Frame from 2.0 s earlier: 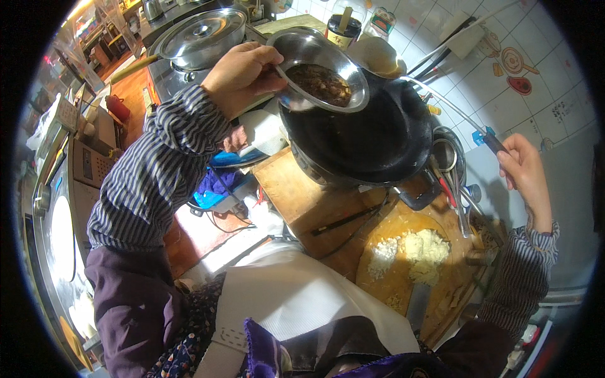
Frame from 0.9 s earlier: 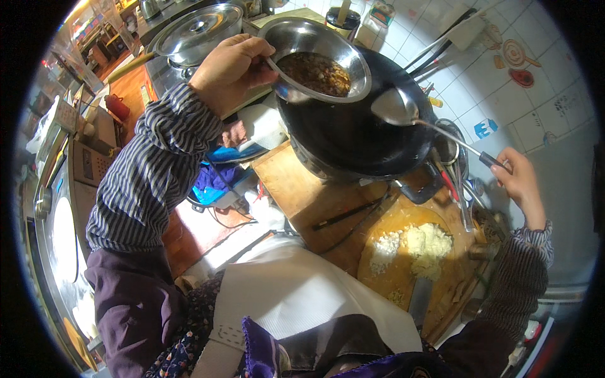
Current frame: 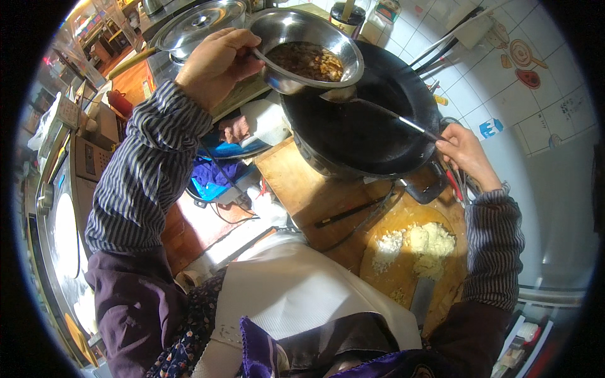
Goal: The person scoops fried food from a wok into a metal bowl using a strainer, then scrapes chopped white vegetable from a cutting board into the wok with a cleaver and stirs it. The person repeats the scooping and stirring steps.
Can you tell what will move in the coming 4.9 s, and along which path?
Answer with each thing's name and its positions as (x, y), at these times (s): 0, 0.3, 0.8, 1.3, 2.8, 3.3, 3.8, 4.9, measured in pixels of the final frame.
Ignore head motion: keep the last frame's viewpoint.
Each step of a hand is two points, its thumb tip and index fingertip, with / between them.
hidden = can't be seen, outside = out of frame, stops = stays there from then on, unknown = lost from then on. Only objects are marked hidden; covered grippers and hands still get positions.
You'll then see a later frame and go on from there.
steel bowl of fried food in oil: (304, 55) (296, 53) (308, 60) (333, 65) (300, 52) (296, 53) (325, 62) (313, 55)
long metal spatula with dark handle: (390, 113) (405, 96) (436, 72) (429, 62) (386, 112) (419, 87) (431, 77) (442, 137)
left hand: (252, 35)/(257, 41) (243, 35)/(249, 40) (267, 42)/(268, 46) (290, 43)/(292, 47) (248, 33)/(253, 40) (244, 35)/(248, 42) (283, 43)/(283, 48) (265, 37)/(267, 43)
right hand: (441, 142)/(446, 144) (462, 137)/(467, 141) (508, 133)/(511, 139) (510, 149)/(517, 146) (437, 141)/(443, 145) (479, 136)/(483, 141) (507, 146)/(511, 149) (500, 164)/(508, 167)

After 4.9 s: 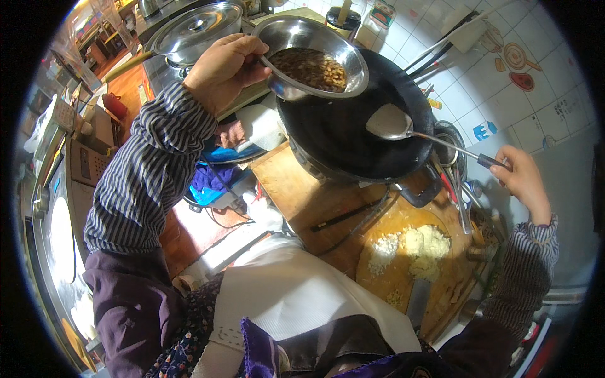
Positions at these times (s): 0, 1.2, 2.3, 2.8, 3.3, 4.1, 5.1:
steel bowl of fried food in oil: (310, 60) (296, 57) (325, 70) (308, 62) (303, 60) (293, 59) (324, 66)
long metal spatula with dark handle: (437, 141) (412, 97) (430, 76) (441, 137) (392, 121) (421, 88) (446, 69)
left hand: (263, 43)/(264, 49) (246, 38)/(248, 44) (285, 48)/(285, 52) (262, 44)/(263, 50) (255, 41)/(259, 46) (244, 40)/(247, 47) (281, 47)/(282, 52)
right hand: (495, 167)/(503, 169) (468, 139)/(472, 144) (506, 154)/(511, 147) (500, 167)/(505, 169) (445, 146)/(452, 148) (480, 135)/(485, 141) (516, 155)/(525, 150)

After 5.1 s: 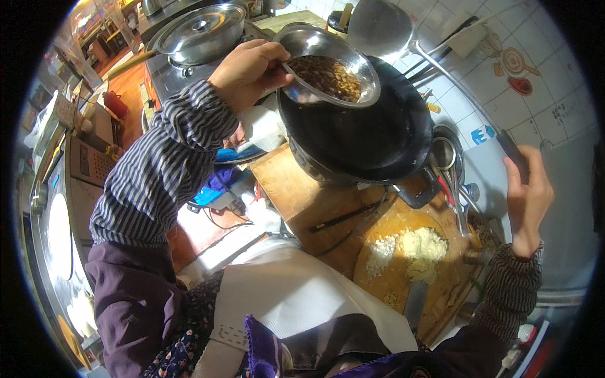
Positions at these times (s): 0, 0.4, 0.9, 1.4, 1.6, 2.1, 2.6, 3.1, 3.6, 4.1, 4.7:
steel bowl of fried food in oil: (326, 69) (314, 67) (298, 63) (304, 68) (302, 67) (303, 65) (295, 62) (305, 70) (335, 77) (331, 74) (324, 65)
long metal spatula with dark handle: (444, 74) (437, 125) (402, 123) (412, 129) (429, 144) (387, 125) (389, 107) (429, 84) (430, 81) (441, 83) (401, 138)
left hand: (285, 50)/(286, 55) (266, 48)/(267, 53) (239, 43)/(245, 43) (248, 48)/(247, 55) (249, 47)/(248, 53) (253, 47)/(255, 54) (244, 44)/(246, 49) (263, 51)/(264, 56) (294, 61)/(293, 62) (289, 59)/(288, 61) (272, 41)/(271, 45)
right hand: (511, 157)/(520, 152) (490, 172)/(496, 175) (446, 159)/(454, 160) (472, 159)/(474, 156) (490, 157)/(494, 159) (437, 152)/(440, 154) (444, 143)/(447, 147) (495, 138)/(495, 143) (503, 153)/(508, 145) (499, 164)/(499, 158) (451, 174)/(458, 170)

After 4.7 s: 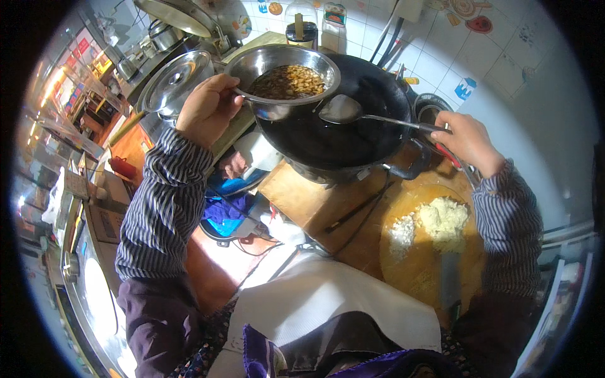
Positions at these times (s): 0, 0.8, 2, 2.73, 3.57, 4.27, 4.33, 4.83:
steel bowl of fried food in oil: (283, 80) (291, 68) (307, 78) (504, 279) (502, 313) stops
cleaver with green and black handle: (450, 281) (450, 281) (450, 281) (450, 281) (450, 281) (448, 281) (447, 281) (449, 300)
left hand: (233, 77)/(233, 80) (227, 63)/(229, 65) (234, 77)/(235, 77) (465, 254)/(469, 243) (482, 298)/(483, 296) (411, 225)/(404, 201) (407, 222)/(398, 197) (412, 222)/(411, 199)
right hand: (439, 136)/(445, 130) (434, 137)/(438, 121) (333, 198)/(335, 201) (472, 330)/(473, 327) (441, 355)/(441, 353) (446, 313)/(457, 300) (447, 311)/(457, 298) (435, 337)/(444, 329)

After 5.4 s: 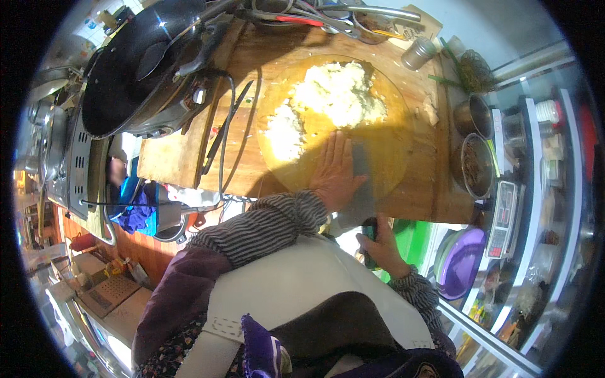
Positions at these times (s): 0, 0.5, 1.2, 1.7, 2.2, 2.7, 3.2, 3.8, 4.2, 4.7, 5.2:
cleaver with green and black handle: (360, 191) (291, 62) (151, 21) (144, 59) (308, 65) (404, 162) (402, 166) (316, 113) (323, 116) (313, 110) (342, 143)
left hand: (361, 176)/(347, 138) (274, 20)/outside (136, 30)/(133, 37) (143, 16)/outside (120, 48)/(122, 30) (244, 136)/(237, 90) (296, 206)/(301, 183) (282, 199)/(273, 173) (279, 192)/(267, 166) (279, 185)/(265, 160) (270, 163)/(255, 139)
right hand: (360, 238)/(366, 222) (323, 165)/(337, 121) (185, 66)/(194, 32) (158, 98)/(157, 68) (347, 166)/(362, 141) (396, 211)/(404, 200) (406, 229)/(410, 200) (361, 151)/(348, 123) (359, 158)/(353, 131) (351, 145)/(342, 119) (383, 180)/(374, 156)

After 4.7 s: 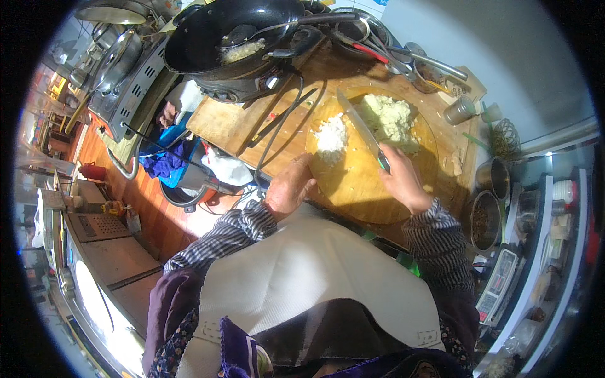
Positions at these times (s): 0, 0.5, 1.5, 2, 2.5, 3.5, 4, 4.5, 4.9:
long metal spatula with dark handle: (282, 25) (282, 25) (282, 25) (282, 25) (282, 25) (274, 14) (216, 35) (244, 26) (224, 47)
cleaver with green and black handle: (361, 128) (376, 161) (362, 181) (346, 168) (328, 158) stops
small pile of minced yellow ginger: (243, 51) (243, 51) (243, 51) (243, 51) (243, 51) (243, 51) (196, 49) (220, 42) (205, 50)
pile of chopped white vegetable: (330, 138) (330, 138) (339, 150) hidden hidden (322, 141) stops
left hand: (311, 181)/(307, 155) (309, 161)/(304, 136) (341, 134)/(335, 117) (350, 144)/(346, 121) (370, 150)/(359, 122) (202, 171)/(217, 172) (194, 195)/(201, 198) (208, 246)/(212, 248) (209, 252)/(212, 254)
right hand: (382, 169)/(381, 144) (400, 206)/(399, 183) (358, 224)/(360, 225) (343, 199)/(346, 200) (367, 182)/(380, 167) outside (275, 25)/(249, 26) (262, 39)/(250, 30) (279, 50)/(259, 45)

